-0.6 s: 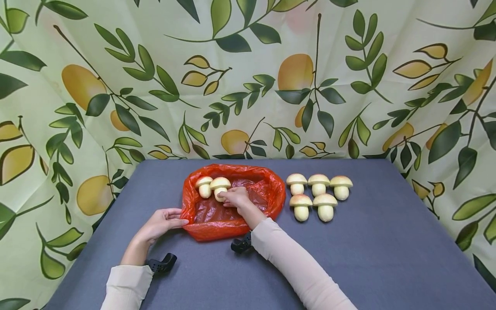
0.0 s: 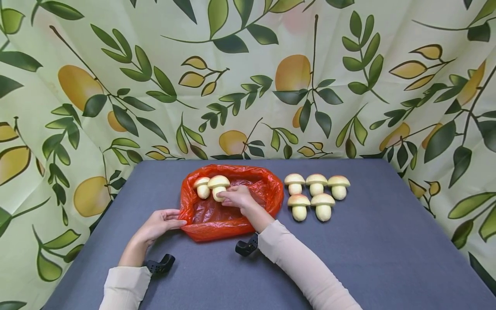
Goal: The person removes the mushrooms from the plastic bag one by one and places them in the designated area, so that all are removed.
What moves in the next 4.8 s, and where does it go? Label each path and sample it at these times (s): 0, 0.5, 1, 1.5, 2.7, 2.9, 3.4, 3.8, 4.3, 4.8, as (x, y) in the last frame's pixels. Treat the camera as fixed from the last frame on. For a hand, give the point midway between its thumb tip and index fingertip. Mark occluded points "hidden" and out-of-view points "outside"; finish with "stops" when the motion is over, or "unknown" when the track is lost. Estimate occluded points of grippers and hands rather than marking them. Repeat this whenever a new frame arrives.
cream mushroom with reddish cap: (219, 187) (228, 187) (236, 187) (241, 188) (270, 195) (274, 195) (292, 197) (307, 196) (322, 193) (331, 193)
right hand: (222, 194) (231, 193) (238, 194) (245, 195) (274, 205) (278, 206) (296, 206) (312, 204) (329, 201) (337, 200)

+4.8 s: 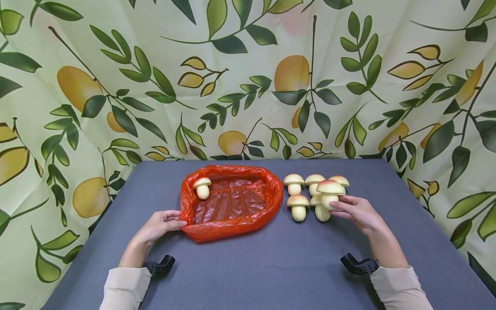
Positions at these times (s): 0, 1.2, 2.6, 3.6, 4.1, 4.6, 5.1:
cream mushroom with reddish cap: (330, 193) (346, 198) (346, 208) stops
right hand: (337, 200) (354, 206) (352, 217) (358, 215) (354, 217) (332, 216) (308, 219)

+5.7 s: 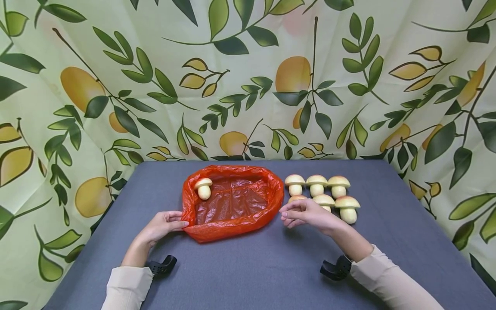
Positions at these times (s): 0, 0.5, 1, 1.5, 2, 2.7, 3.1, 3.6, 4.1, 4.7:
right hand: (285, 216) (266, 212) (251, 207) (235, 203) (219, 206) (211, 197) (209, 192) (206, 192) stops

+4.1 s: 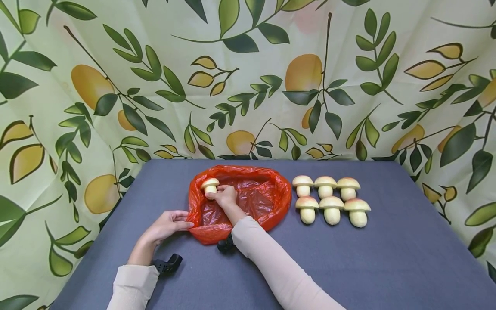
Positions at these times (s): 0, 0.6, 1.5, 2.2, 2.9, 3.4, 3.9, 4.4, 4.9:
cream mushroom with reddish cap: (210, 188) (210, 188) (214, 191) (218, 192) (225, 196) (233, 199) (244, 206) (253, 215) (263, 220)
right hand: (212, 193) (210, 194) (215, 198) (220, 200) (227, 204) (237, 207) (248, 214) (257, 223) (267, 230)

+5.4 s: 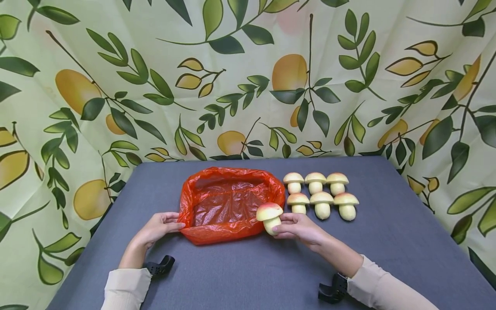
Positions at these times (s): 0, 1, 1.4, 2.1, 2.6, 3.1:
cream mushroom with reddish cap: (270, 217) (289, 224) (294, 225) (301, 227) (303, 228) hidden
right hand: (275, 228) (292, 233) (298, 236) (304, 238) (306, 240) unknown

